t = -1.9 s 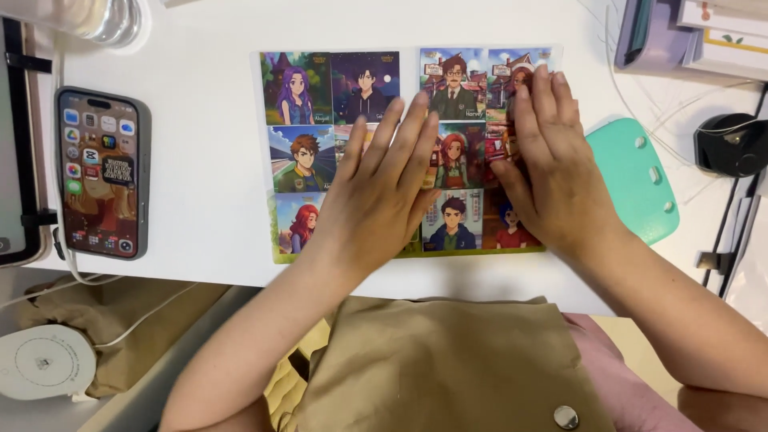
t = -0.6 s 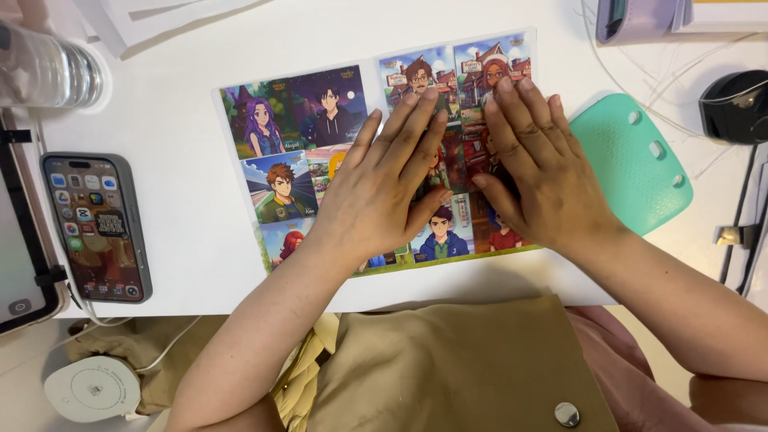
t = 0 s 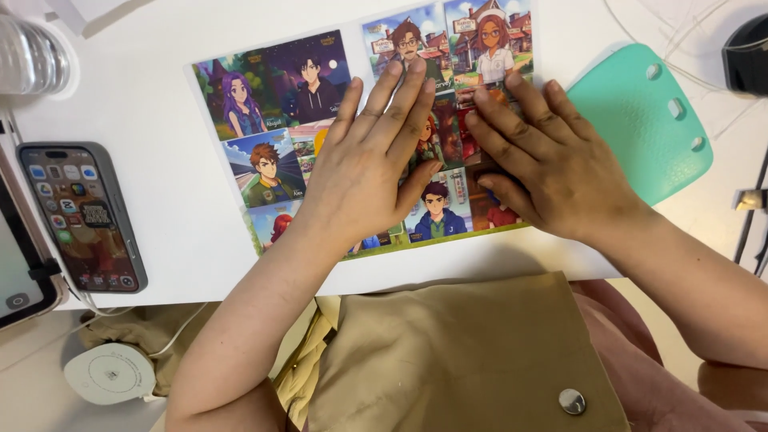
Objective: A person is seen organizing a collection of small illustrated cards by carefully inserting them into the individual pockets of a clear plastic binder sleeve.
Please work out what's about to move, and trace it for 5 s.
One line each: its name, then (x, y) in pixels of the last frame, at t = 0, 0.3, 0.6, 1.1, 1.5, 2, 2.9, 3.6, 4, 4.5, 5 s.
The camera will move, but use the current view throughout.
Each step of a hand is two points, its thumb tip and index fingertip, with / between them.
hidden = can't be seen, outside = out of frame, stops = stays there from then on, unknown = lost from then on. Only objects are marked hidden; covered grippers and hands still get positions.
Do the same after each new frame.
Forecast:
left hand: (440, 158)/(431, 84) (439, 160)/(433, 88) (420, 145)/(431, 88) (417, 137)/(430, 86) (416, 139)/(432, 86) (414, 141)/(430, 88) (335, 230)/(292, 185) (315, 239)/(260, 200) (290, 272)/(245, 250) (325, 329)/(321, 324) (318, 287)/(279, 275)
right hand: (480, 177)/(470, 118) (480, 173)/(469, 117) (454, 195)/(437, 145) (437, 246)/(413, 203) (435, 248)/(415, 202) (439, 239)/(413, 204) (415, 132)/(384, 57) (415, 131)/(383, 70) (398, 148)/(364, 103) (271, 105)/(239, 58) (317, 286)/(255, 261)

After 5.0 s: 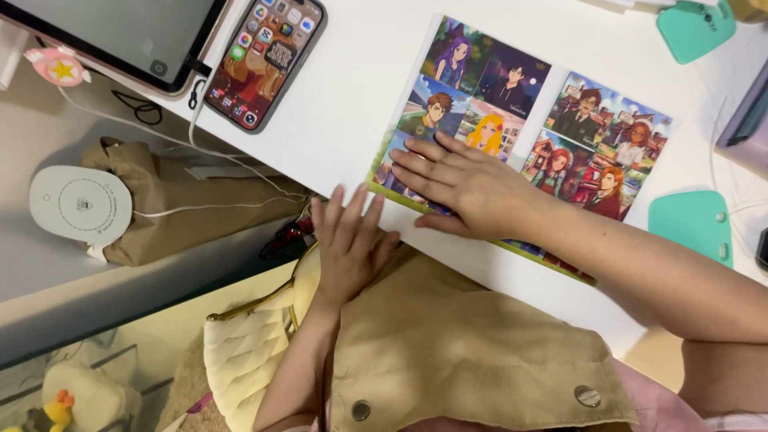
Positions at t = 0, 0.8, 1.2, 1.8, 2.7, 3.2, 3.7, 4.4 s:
left hand: (396, 229)/(379, 198) (390, 220)/(388, 193) (391, 224)/(388, 194) (447, 228)/(429, 172) (447, 231)/(433, 175) (467, 210)/(462, 142) (477, 192)/(467, 146) (480, 186)/(470, 114)
right hand: (417, 220)/(393, 167) (422, 211)/(398, 179) (422, 215)/(397, 179) (430, 189)/(423, 121) (458, 193)/(466, 94) (479, 200)/(485, 130) (471, 147)/(477, 66) (482, 132)/(489, 42)

